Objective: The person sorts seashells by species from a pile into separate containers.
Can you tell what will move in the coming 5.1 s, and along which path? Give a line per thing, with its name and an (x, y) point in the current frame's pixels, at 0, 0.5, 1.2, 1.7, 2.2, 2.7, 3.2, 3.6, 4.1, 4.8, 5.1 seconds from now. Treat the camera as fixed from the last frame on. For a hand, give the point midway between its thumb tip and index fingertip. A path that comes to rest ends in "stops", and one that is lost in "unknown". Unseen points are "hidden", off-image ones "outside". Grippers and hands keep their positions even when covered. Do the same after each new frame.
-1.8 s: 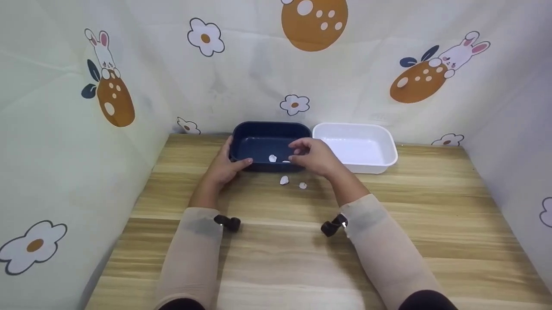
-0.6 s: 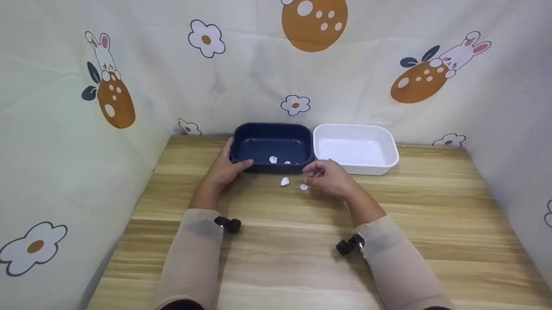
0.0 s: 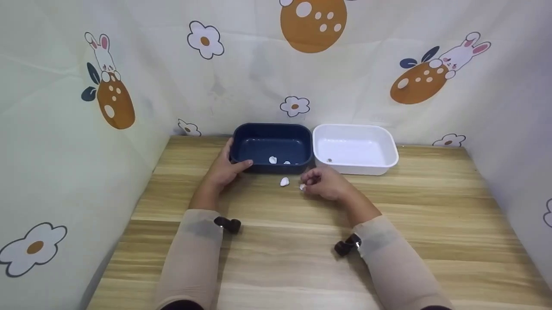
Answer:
small pinkish seashell: (303, 187) (303, 187) (303, 186) (305, 178) (322, 163) (341, 154) (342, 152) (332, 154) stops
right hand: (299, 189) (299, 191) (299, 191) (301, 183) (318, 166) (336, 158) (338, 155) (337, 156) (318, 163) (279, 177) (280, 180)

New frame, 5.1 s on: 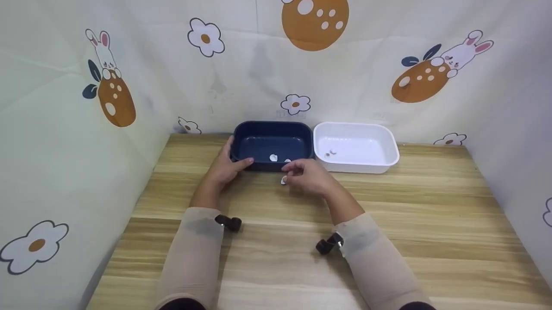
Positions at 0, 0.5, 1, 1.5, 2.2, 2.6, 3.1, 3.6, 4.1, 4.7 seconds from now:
white seashell: (284, 180) (284, 180) (285, 181) (284, 186) (272, 198) (272, 198) (272, 198) (272, 198) (274, 191) (286, 157)
right hand: (281, 179) (284, 184) (283, 186) (281, 192) (279, 189) (278, 191) (269, 200) (268, 204) (270, 197) (281, 161)

